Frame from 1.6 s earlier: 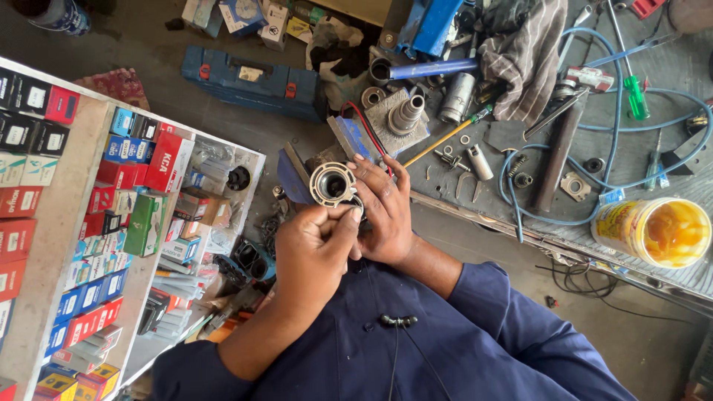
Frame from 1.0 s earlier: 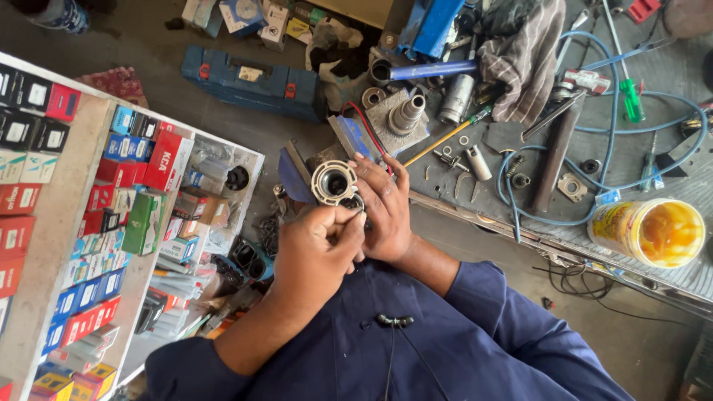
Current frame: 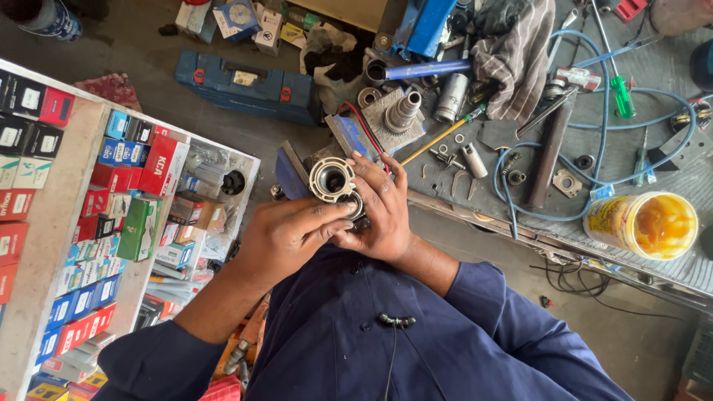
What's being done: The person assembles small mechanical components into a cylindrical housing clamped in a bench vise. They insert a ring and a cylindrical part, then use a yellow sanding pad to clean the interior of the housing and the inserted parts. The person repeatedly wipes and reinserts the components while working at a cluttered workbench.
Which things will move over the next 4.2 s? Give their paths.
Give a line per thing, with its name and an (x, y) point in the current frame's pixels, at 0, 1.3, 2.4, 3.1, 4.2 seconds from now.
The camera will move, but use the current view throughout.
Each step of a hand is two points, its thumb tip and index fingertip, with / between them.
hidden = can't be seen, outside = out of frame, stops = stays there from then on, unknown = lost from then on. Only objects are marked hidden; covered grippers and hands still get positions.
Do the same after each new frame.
left hand: (344, 227)/(348, 203) (361, 223)/(359, 212) (348, 224)/(345, 213) (324, 222)/(334, 205) (340, 222)/(350, 215)

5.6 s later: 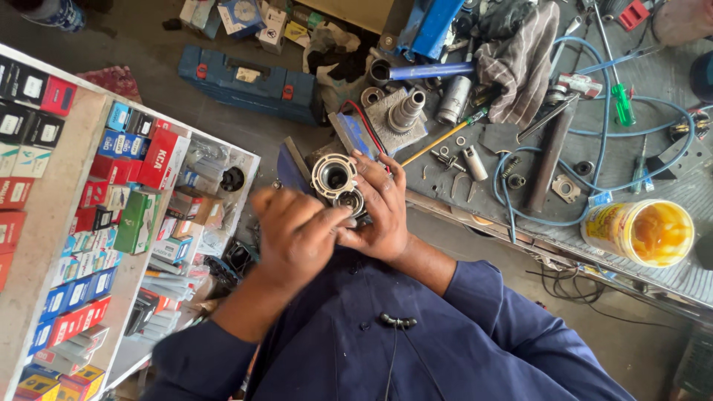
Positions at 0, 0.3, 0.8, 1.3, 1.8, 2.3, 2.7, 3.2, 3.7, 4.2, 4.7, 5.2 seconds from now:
small folded sandpaper scrap: hidden hidden (307, 212) (310, 219) (364, 240) hidden hidden hidden hidden hidden hidden hidden
left hand: (349, 214)/(350, 209) (334, 215)/(339, 204) (305, 217)/(296, 209) (309, 227)/(305, 220) (351, 257)/(352, 249) (335, 233)/(345, 225) (355, 223)/(366, 152) (359, 219)/(375, 166) (357, 216)/(374, 171) (356, 213)/(369, 168) (359, 212)/(376, 167) (363, 217)/(379, 170)
right hand: (328, 225)/(353, 172) (328, 222)/(352, 173) (326, 226)/(352, 172) (334, 252)/(343, 219) (369, 264)/(370, 240) (387, 236)/(389, 235) (391, 227)/(395, 239) (382, 218)/(391, 227) (380, 221)/(388, 216) (375, 218)/(385, 222) (379, 223)/(386, 221) (386, 216)/(395, 216)

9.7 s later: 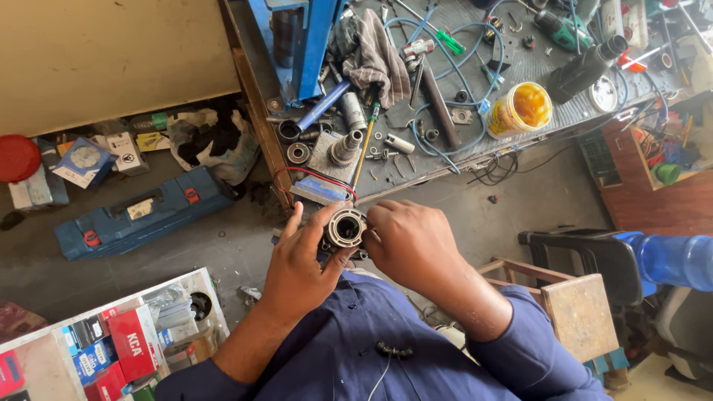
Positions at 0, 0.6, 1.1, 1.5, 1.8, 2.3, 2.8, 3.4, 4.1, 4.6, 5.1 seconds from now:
small folded sandpaper scrap: hidden hidden hidden hidden hidden (410, 209) (376, 282) (365, 270) (377, 225) (369, 231) hidden
left hand: (356, 247)/(340, 206) (357, 247)/(340, 205) (357, 248)/(341, 207) (358, 248)/(341, 206) (355, 246)/(340, 206) (348, 251)/(327, 204) (358, 299)/(372, 282) (360, 277)/(362, 269) (316, 251)/(316, 242) (303, 244)/(305, 230) (305, 242)/(307, 230)
right hand: (368, 233)/(381, 231) (368, 234)/(380, 231) (369, 236)/(380, 231) (370, 234)/(378, 228) (369, 231)/(377, 225) (414, 216)/(424, 215) (380, 295)/(380, 296) (374, 276)/(370, 272) (381, 233)/(379, 224) (385, 243)/(368, 230) (389, 243)/(374, 239)

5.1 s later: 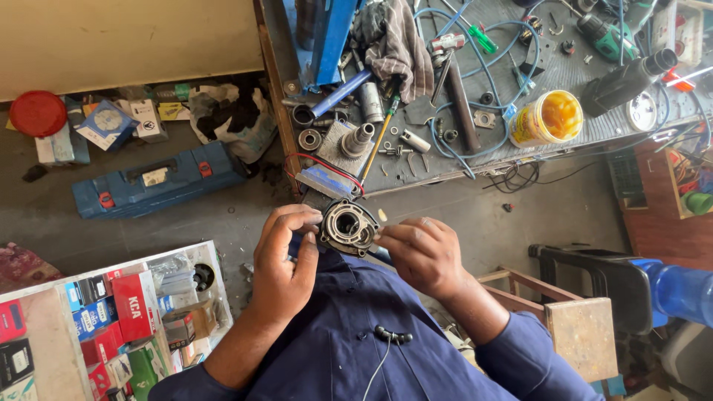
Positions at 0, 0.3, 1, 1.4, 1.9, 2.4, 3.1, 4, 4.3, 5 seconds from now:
yellow-backed sandpaper piece: (418, 111) (418, 111) (424, 112) (402, 161) (367, 237) (359, 231) (359, 237) (359, 246) stops
left hand: (310, 232)/(313, 220) (325, 243)/(317, 215) (274, 225)/(272, 215) (239, 265)/(213, 250) (351, 258)/(328, 250) (347, 223)/(308, 191) (346, 226)/(291, 192) (346, 226)/(293, 193) (347, 228)/(293, 194) (345, 227)/(310, 194)
right hand: (395, 243)/(380, 236) (410, 222)/(420, 225) (423, 115)/(411, 100) (415, 103)/(406, 92) (355, 205)/(363, 207) (348, 205)/(363, 204) (346, 211)/(361, 212) (344, 221)/(365, 218) (348, 217)/(361, 215) (348, 226)/(368, 225)

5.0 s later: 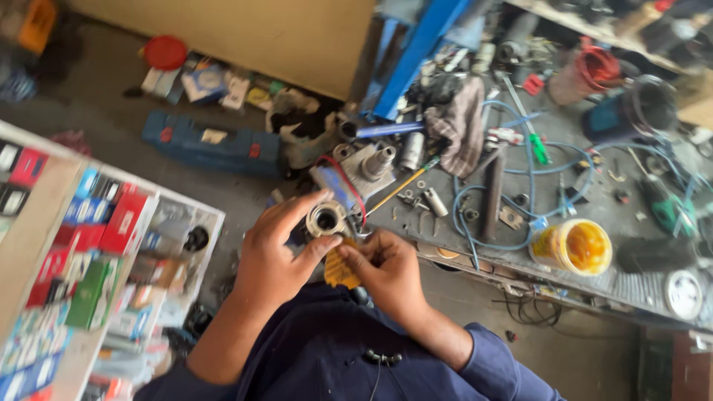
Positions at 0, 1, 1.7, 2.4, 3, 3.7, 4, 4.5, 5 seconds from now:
yellow-backed sandpaper piece: (342, 265) (347, 281) (348, 268) (334, 260) (322, 262) (328, 263) (333, 261) (345, 274) (357, 266)
left hand: (338, 237)/(324, 192) (341, 258)/(348, 213) (315, 255)/(332, 217) (327, 235)/(340, 203) (327, 227)/(338, 198) (332, 224)/(344, 196) (328, 221)/(340, 193) (339, 252)/(351, 210) (338, 250)/(348, 213)
right hand: (345, 247)/(362, 257) (363, 269)/(366, 288) (356, 265)/(367, 270) (344, 252)/(344, 276) (333, 255)/(333, 279) (336, 255)/(336, 279) (345, 249)/(344, 275) (356, 259)/(361, 275) (369, 248)/(374, 270)

